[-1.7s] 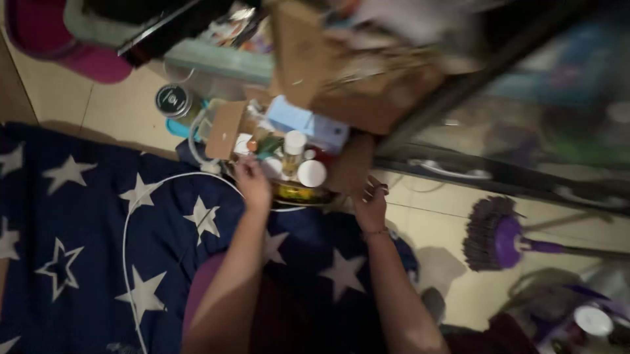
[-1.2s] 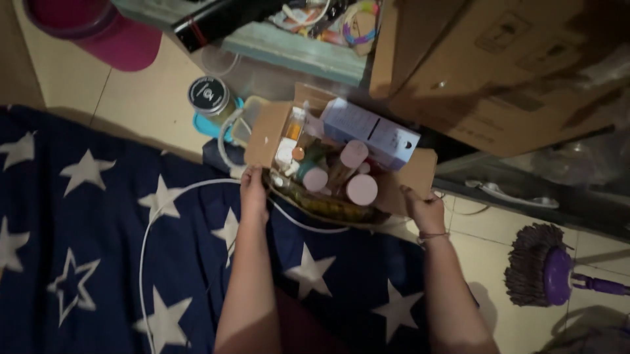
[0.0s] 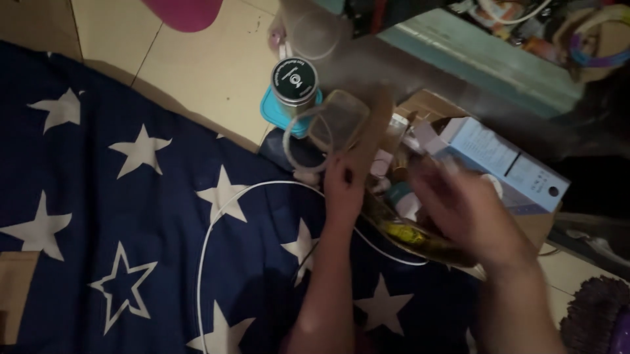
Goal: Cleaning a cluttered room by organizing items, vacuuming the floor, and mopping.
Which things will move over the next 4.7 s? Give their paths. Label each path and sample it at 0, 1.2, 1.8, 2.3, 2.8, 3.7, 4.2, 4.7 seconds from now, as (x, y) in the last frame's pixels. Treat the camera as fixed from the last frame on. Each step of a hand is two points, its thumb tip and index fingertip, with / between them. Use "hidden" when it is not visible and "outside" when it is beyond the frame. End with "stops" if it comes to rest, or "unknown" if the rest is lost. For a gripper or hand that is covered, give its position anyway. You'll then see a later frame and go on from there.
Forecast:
open cardboard box of toiletries: (433, 187) (428, 220) stops
navy blue pouch: (289, 152) (289, 152) (278, 151) (265, 148) (317, 130) (474, 195) (480, 183) (480, 183)
fluffy headband: (309, 143) (309, 143) (278, 149) (256, 145) (433, 131) (497, 163) (472, 219) (472, 219)
left hand: (361, 166)/(352, 150) (292, 175)/(264, 177) (223, 198)/(200, 192) (221, 195)/(203, 189) (252, 178)/(238, 170) (368, 189)/(358, 169) (383, 181)/(361, 163) (366, 176)/(346, 157)
right hand: (418, 185)/(417, 173) (333, 152)/(331, 139) (294, 175)/(300, 158) (285, 178)/(287, 168) (405, 175)/(438, 159) (509, 219)/(533, 164) (477, 210)/(510, 178) (585, 257)/(575, 252)

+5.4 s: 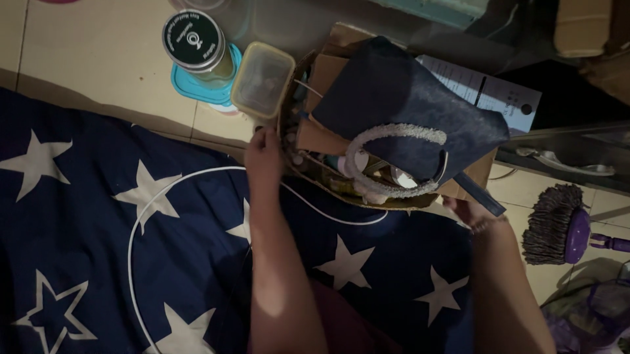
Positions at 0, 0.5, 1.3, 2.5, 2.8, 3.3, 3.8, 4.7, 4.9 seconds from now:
open cardboard box of toiletries: (369, 148) (371, 145) (363, 143) (362, 149) (360, 145) (346, 134) (351, 136) (359, 134) (362, 130)
navy blue pouch: (404, 113) (404, 113) (404, 113) (404, 113) (404, 113) (411, 158) (409, 152) stops
fluffy headband: (396, 162) (396, 162) (396, 162) (401, 216) (392, 225) (319, 181) (449, 160) (434, 116) (434, 116)
left hand: (267, 130)/(273, 134) (293, 137)/(283, 133) (274, 124)/(272, 126) (283, 126)/(276, 131) (297, 147)/(285, 106) (291, 152)/(285, 105) (297, 162)/(290, 112) (286, 125)/(280, 114) (273, 121)/(267, 128)
right hand: (460, 169)/(448, 171) (474, 142)/(459, 135) (459, 151)/(443, 146) (444, 206)/(465, 200) (432, 225)/(453, 215) (354, 190)/(357, 191) (495, 178)/(526, 151) (464, 182)/(456, 177) (438, 167)/(439, 142)

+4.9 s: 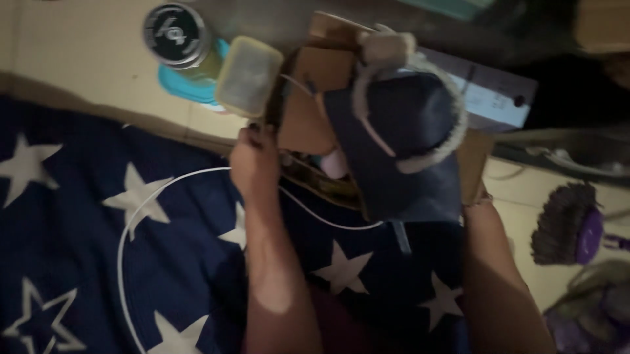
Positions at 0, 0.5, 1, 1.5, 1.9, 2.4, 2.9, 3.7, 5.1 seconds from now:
open cardboard box of toiletries: (349, 128) (344, 122) (355, 117) (351, 106) (343, 121) (349, 119) (356, 124) (332, 131) (344, 119)
glass jar with black lid: (181, 41) (181, 41) (181, 41) (181, 41) (147, 18) (172, 30) (190, 42) (185, 57) (185, 57)
left hand: (262, 128)/(258, 136) (259, 124)/(254, 140) (265, 121)/(259, 134) (256, 109)/(255, 122) (206, 39)/(114, 21) (206, 39)/(130, 17) (215, 59)/(145, 37) (243, 134)/(227, 135) (282, 159)/(263, 165)
right hand: (440, 160)/(439, 133) (452, 136)/(434, 128) (460, 138)/(435, 129) (423, 136)/(426, 118) (405, 125)/(415, 123) (409, 131)/(422, 133) (434, 170)/(438, 158) (405, 151)/(409, 155) (408, 193)/(404, 199)

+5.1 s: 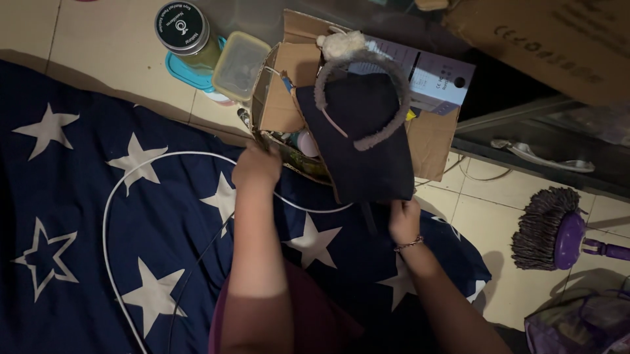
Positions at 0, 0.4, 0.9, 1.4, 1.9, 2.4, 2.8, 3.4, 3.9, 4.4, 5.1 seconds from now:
open cardboard box of toiletries: (340, 113) (343, 110) (335, 103) (349, 119) (335, 114) (331, 105) (352, 128) (369, 122) (368, 111) (362, 122) (349, 107)
glass jar with black lid: (187, 34) (187, 34) (187, 34) (187, 34) (187, 34) (187, 34) outside outside outside outside outside
container with turquoise lid: (191, 72) (191, 72) (191, 72) (191, 72) (191, 72) (191, 72) (180, 39) outside outside (183, 4) (183, 4)
clear container with yellow rim: (241, 67) (241, 67) (241, 67) (241, 67) (241, 67) (241, 67) (241, 67) (241, 67) (241, 67) (226, 30) outside
left hand: (273, 144)/(255, 149) (273, 144)/(256, 150) (257, 139)/(250, 154) (253, 123)/(250, 136) (235, 122)/(233, 125) (231, 100)/(229, 121) (152, 38)/(136, 41) (164, 1)/(154, 2) (170, 1)/outside (192, 48)/(193, 53) (229, 94)/(225, 91)
right hand: (396, 194)/(391, 199) (354, 225)/(364, 213) (446, 175)/(432, 178) (444, 139)/(430, 130) (412, 156)/(405, 145) (399, 147)/(395, 136) (406, 140)/(401, 124) (396, 144)/(392, 128) (389, 146)/(385, 128) (368, 149)/(365, 131) (356, 160)/(356, 141)

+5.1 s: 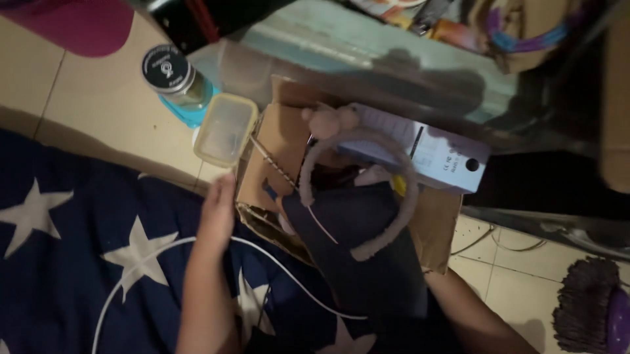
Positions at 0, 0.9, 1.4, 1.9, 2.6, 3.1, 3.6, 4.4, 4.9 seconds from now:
open cardboard box of toiletries: (340, 182) (257, 169) (183, 157) (125, 127) (171, 177) stops
navy blue pouch: (359, 251) (359, 251) (359, 251) (359, 251) (144, 262) (99, 115) (86, 155) (86, 155) hidden
cream power strip with plugs: hidden hidden (387, 263) (387, 263) (387, 263) (387, 263) (387, 263) (434, 264) (456, 269)
left hand: (229, 181)/(225, 176) (175, 201)/(167, 200) (68, 200)/(61, 192) (128, 241)/(64, 197) (104, 318)/(80, 278) (157, 192)/(106, 134) (389, 240)/(380, 231) (412, 262)/(407, 258) (486, 303)/(485, 302)
right hand: (355, 225)/(352, 206) (349, 227)/(349, 206) (229, 189)/(231, 169) (200, 184)/(202, 164) (344, 234)/(331, 223) (345, 255)/(344, 234) (472, 261)/(468, 242) (444, 273)/(447, 242) (491, 298)/(472, 268)

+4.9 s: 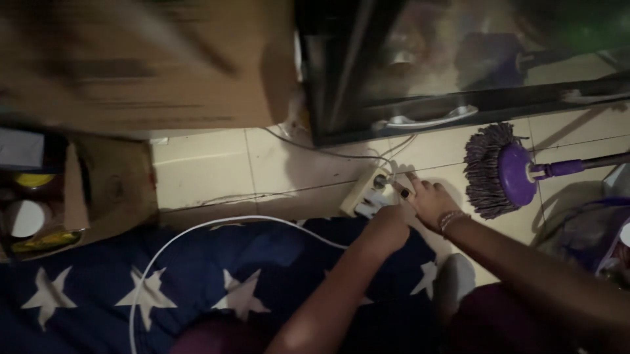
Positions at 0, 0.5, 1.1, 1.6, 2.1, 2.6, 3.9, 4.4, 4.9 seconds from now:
cream power strip with plugs: (369, 194) (370, 192) (437, 200) (440, 204) (438, 236) (438, 236) hidden hidden hidden
left hand: (402, 224)/(404, 222) (415, 214)/(417, 212) (433, 220)/(425, 212) (403, 231)/(393, 219) (397, 249)/(396, 224) (389, 267)/(393, 239) unknown
right hand: (418, 213)/(393, 185) (380, 178)/(367, 155) (428, 197)/(429, 180) (445, 189)/(458, 172) (463, 165)/(473, 136) (599, 230)/(585, 183) unknown

